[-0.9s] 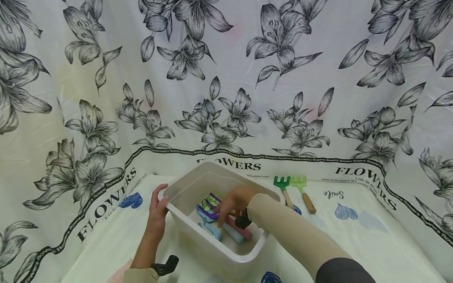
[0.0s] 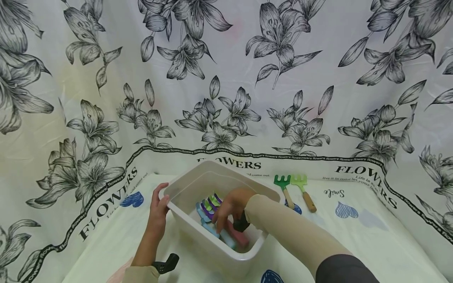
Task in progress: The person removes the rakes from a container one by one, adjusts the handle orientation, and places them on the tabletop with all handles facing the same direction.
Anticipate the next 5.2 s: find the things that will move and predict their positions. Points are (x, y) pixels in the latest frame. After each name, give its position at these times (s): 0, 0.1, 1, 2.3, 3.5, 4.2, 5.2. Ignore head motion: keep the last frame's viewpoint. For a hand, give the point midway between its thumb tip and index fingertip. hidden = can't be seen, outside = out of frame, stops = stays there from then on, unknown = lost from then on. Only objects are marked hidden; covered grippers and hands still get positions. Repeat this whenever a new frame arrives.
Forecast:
purple rake with pink handle: (224, 222) (224, 222) (223, 205) (249, 183) (289, 171) (309, 179) (330, 192)
right hand: (209, 228) (209, 229) (216, 199) (262, 161) (301, 167) (317, 175) (337, 196)

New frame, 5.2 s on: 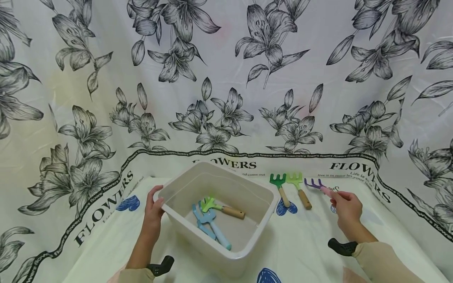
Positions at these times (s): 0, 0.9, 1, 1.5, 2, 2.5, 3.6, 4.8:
right hand: (331, 193) (333, 210) (333, 211) (333, 212) (335, 213) (337, 206) (299, 165) (240, 169)

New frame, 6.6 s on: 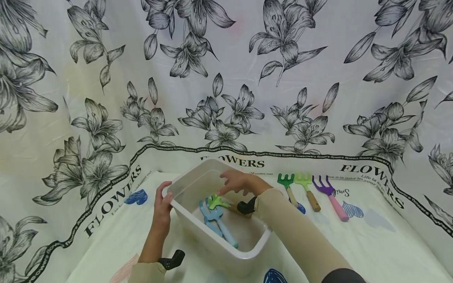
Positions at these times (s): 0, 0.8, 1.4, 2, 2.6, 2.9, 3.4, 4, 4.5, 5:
light green rake with wooden handle: (229, 206) (228, 206) (227, 210) (228, 213) (224, 209) (218, 197) (215, 194) (218, 185) (236, 186) (251, 183)
right hand: (213, 185) (218, 204) (218, 219) (218, 224) (213, 214) (207, 201) (208, 186) (217, 170) (242, 165) (262, 167)

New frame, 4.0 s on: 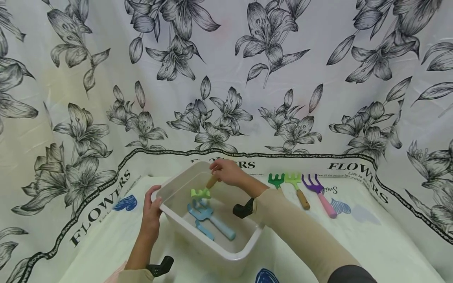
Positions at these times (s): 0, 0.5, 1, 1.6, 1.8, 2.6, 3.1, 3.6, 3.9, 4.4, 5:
light green rake with wooden handle: (207, 187) (225, 187) (240, 185) (263, 183) (271, 183) (291, 185) (301, 174) (319, 181) (329, 188) (345, 198) (346, 199)
right hand: (207, 172) (231, 166) (251, 168) (278, 165) (285, 165) (306, 169) (323, 169) (336, 178) (345, 185) (359, 196) (358, 210)

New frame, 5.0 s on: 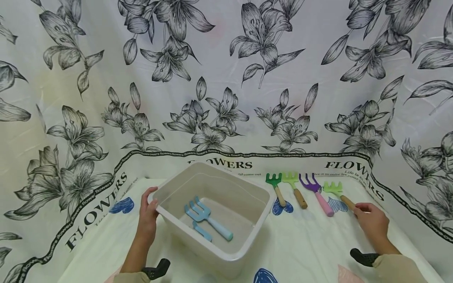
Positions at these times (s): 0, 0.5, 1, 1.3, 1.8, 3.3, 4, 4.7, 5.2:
light green rake with wooden handle: (342, 197) (336, 194) stops
right hand: (354, 208) (348, 208) (348, 208) (348, 206) (341, 191) (275, 171) (244, 173) (206, 178) (188, 187)

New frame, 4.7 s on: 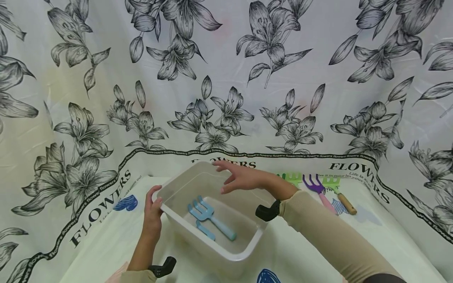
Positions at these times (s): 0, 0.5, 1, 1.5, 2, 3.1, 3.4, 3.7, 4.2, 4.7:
light blue plastic rake: (212, 219) (212, 219) (212, 219) (212, 219) (211, 219) (211, 207) (209, 198) (209, 193) (207, 190) (211, 180)
right hand: (211, 178) (192, 186) (193, 201) (201, 219) (204, 230) (198, 206) (198, 197) (199, 186) (202, 177) (211, 170)

